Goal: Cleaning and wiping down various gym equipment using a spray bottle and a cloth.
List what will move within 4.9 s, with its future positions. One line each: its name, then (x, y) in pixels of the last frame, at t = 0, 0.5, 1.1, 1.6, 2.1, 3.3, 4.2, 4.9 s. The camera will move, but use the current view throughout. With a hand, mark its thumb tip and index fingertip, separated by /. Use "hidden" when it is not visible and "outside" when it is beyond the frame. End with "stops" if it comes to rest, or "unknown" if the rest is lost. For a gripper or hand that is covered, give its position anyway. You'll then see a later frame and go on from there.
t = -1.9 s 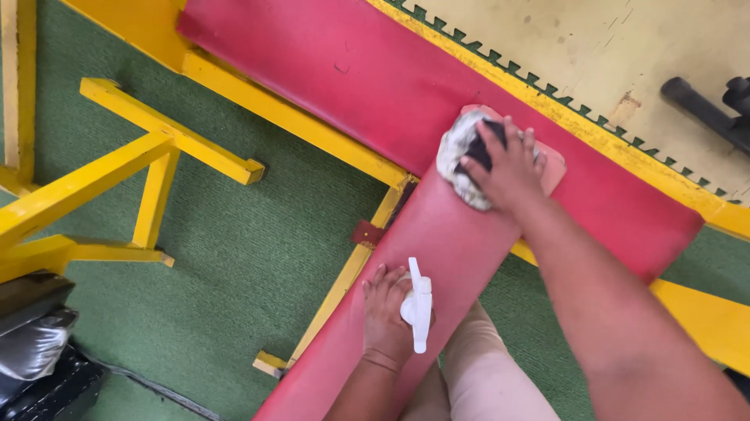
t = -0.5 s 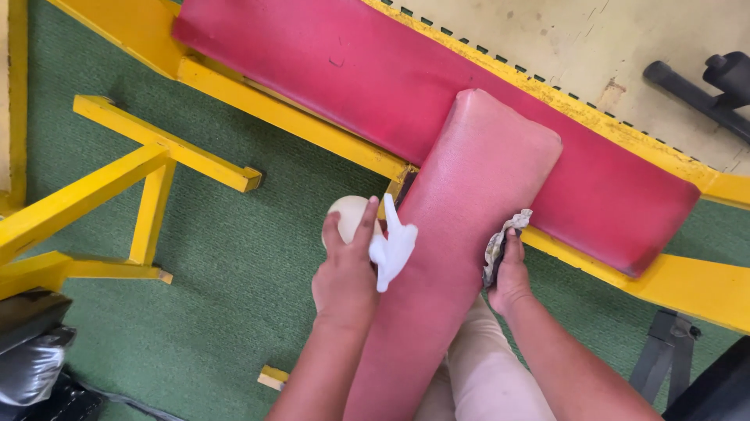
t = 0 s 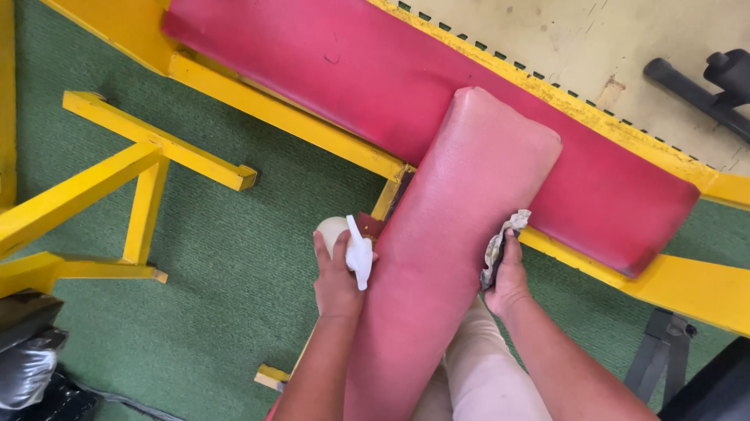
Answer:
white spray bottle: (347, 246) (347, 249) (317, 251) (311, 250) (322, 301) (367, 286) (359, 289) (359, 286)
round grey and dark cleaning cloth: (500, 246) (501, 247) (470, 227) (472, 226) (391, 298) (414, 216) (455, 219) (391, 197)
pink padded gym bench: (429, 267) (426, 267) (404, 253) (403, 251) (387, 261) stops
left hand: (376, 255)/(346, 231) (374, 257)/(344, 233) (344, 252)/(314, 237) (343, 256)/(309, 235) (347, 293)/(324, 279) (388, 284)/(364, 270) (379, 284)/(356, 272) (379, 282)/(354, 270)
right hand: (510, 231)/(493, 232) (511, 230)/(487, 226) (481, 214)/(475, 212) (477, 214)/(482, 214) (375, 328)/(368, 288) (393, 245)/(382, 212) (441, 229)/(472, 201) (371, 231)/(360, 209)

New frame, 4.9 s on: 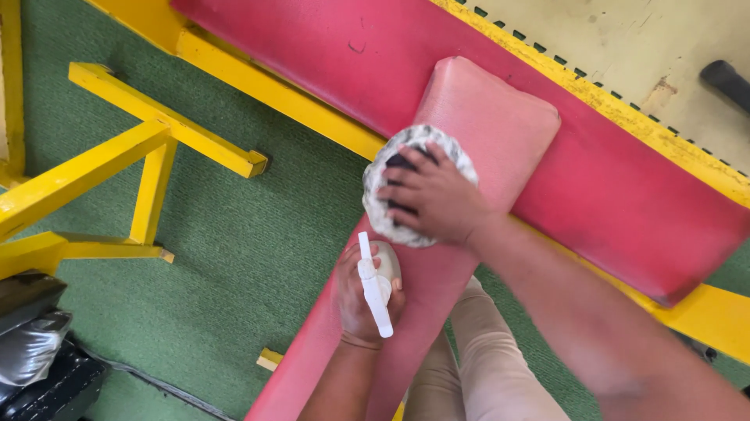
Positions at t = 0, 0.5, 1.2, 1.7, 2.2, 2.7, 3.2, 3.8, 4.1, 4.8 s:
white spray bottle: (379, 277) (379, 275) (378, 276) (396, 282) (531, 369) (596, 320) (586, 180) (573, 188) (572, 186) (584, 186)
round grey and dark cleaning cloth: (416, 181) (495, 127) (503, 167) (529, 307) (609, 331) (717, 268) (711, 227) (628, 144) (715, 183) (646, 209)
left hand: (400, 273)/(374, 260) (401, 271)/(374, 258) (398, 275)/(373, 253) (416, 285)/(392, 262) (523, 376)/(541, 336) (589, 330)/(627, 280) (602, 198)/(596, 158) (585, 201)/(588, 169) (583, 199)/(585, 165) (601, 198)/(588, 158)
right hand: (393, 218)/(382, 193) (453, 140)/(485, 100) (461, 182)/(497, 148) (535, 315)/(547, 277) (675, 330)/(620, 301) (707, 286)/(735, 255) (675, 237)/(721, 221) (588, 162)/(596, 128) (680, 185)/(701, 165) (610, 233)/(621, 205)

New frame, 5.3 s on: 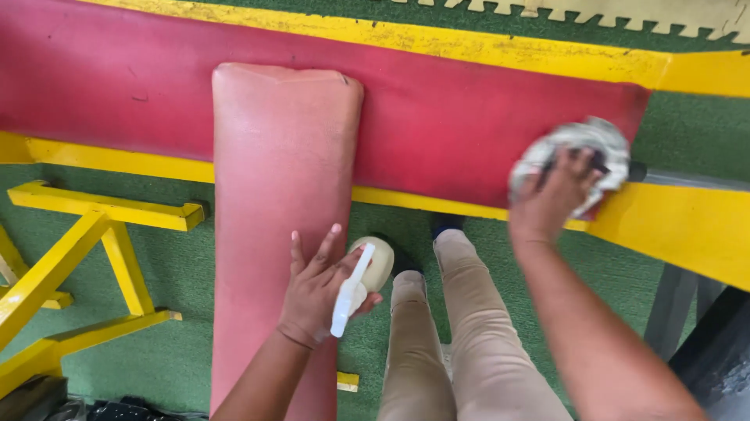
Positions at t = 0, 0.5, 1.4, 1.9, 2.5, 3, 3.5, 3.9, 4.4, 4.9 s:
white spray bottle: (362, 276) (362, 268) (351, 271) (349, 268) (349, 270) (347, 272) (348, 268) (346, 272) (383, 174) (389, 184)
round grey and dark cleaning cloth: (572, 164) (436, 174) (459, 207) (456, 211) (556, 237) (418, 145) (565, 138) (578, 145) (579, 142) (596, 87)
left hand: (380, 294)/(363, 253) (377, 281)/(356, 240) (367, 282)/(343, 243) (365, 279)/(340, 242) (365, 279)/(342, 243) (361, 281)/(342, 250) (362, 277)/(340, 246) (362, 281)/(341, 249) (405, 184)/(376, 148) (408, 196)/(392, 166)
right hand: (535, 171)/(565, 147) (449, 210)/(411, 196) (468, 231)/(438, 204) (438, 219)/(434, 205) (536, 259)/(543, 228) (392, 184)/(385, 150) (529, 156)/(556, 121) (549, 170)/(562, 134) (565, 168)/(566, 134) (571, 106)/(584, 87)

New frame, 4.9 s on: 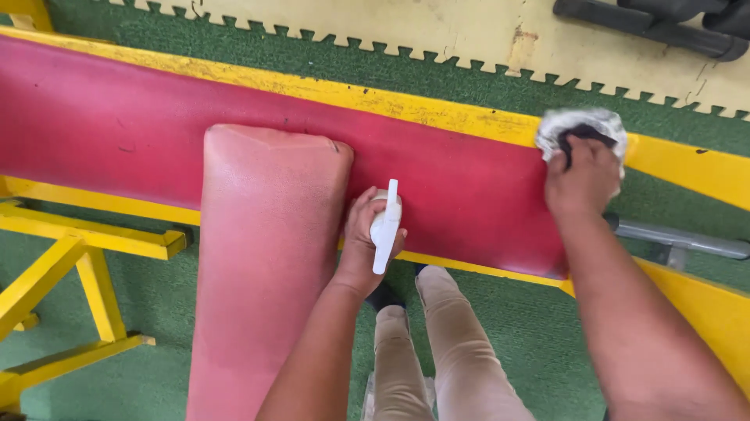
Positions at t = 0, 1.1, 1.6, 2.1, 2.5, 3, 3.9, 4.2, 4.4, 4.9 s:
round grey and dark cleaning cloth: (581, 140) (596, 136) (403, 102) (577, 115) (452, 110) (393, 106) (392, 120) (474, 123) (590, 162) (572, 219)
right hand: (558, 155)/(571, 139) (573, 151)/(585, 144) (384, 131)/(386, 99) (569, 134)/(582, 117) (455, 102)/(463, 99) (402, 130)/(393, 113) (379, 146)/(381, 123) (461, 162)/(473, 133) (559, 196)/(581, 179) (548, 233)/(583, 212)

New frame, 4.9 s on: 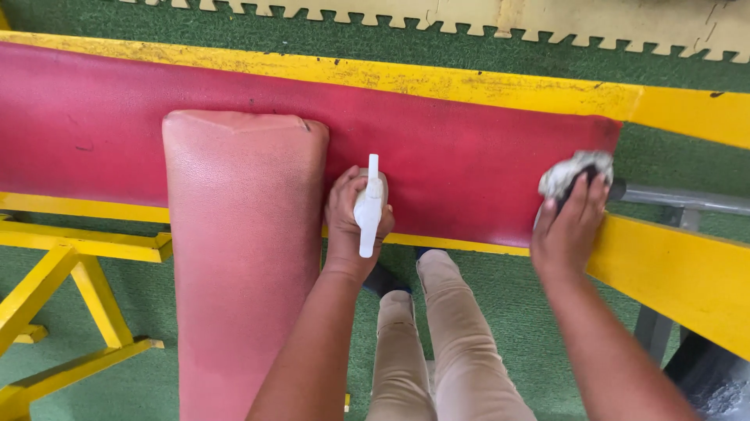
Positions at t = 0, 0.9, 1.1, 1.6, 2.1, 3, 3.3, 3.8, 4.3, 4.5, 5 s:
white spray bottle: (370, 203) (366, 197) (370, 195) (376, 195) (372, 197) (357, 206) (336, 264) (255, 276) (263, 269) (265, 267) (318, 281)
round grey and dark cleaning cloth: (575, 184) (559, 212) (589, 171) (565, 208) (548, 205) (537, 166) (585, 171) (364, 157) (365, 149) (360, 116) (559, 240)
left hand: (390, 209)/(368, 180) (389, 200)/(369, 177) (389, 202)/(369, 174) (392, 200)/(378, 176) (390, 202)/(372, 176) (378, 212)/(355, 185) (360, 272)/(331, 248) (294, 280)/(254, 244) (299, 276)/(253, 246) (299, 273)/(256, 237) (319, 290)/(306, 262)
right hand: (550, 202)/(586, 176) (542, 226)/(576, 201) (585, 171)/(621, 147) (530, 220)/(566, 199) (529, 216)/(555, 191) (510, 192)/(524, 158) (552, 174)/(588, 158) (344, 199)/(328, 164) (349, 190)/(329, 160) (339, 150)/(325, 113) (545, 258)/(564, 231)

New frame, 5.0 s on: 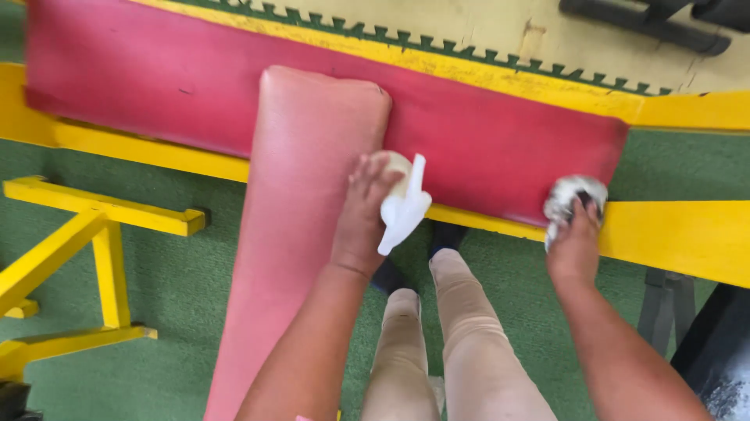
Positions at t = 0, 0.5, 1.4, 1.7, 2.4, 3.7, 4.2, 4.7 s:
white spray bottle: (401, 196) (403, 373) (543, 371) (551, 341) (568, 333) (519, 244) (541, 236) (540, 220)
round grey and dark cleaning cloth: (574, 207) (527, 305) outside (691, 223) (712, 239) (731, 216) outside outside
left hand: (399, 207)/(396, 178) (393, 391)/(406, 351) (540, 389)/(553, 348) (554, 357)/(561, 314) (556, 355)/(587, 316) (508, 265)/(541, 237) (522, 257)/(566, 230) (527, 242)/(560, 209)
right hand: (563, 223)/(579, 199) (549, 298)/(538, 280) outside (645, 248)/(659, 212) (670, 266)/(671, 234) (694, 245)/(692, 212) outside (733, 143)/outside

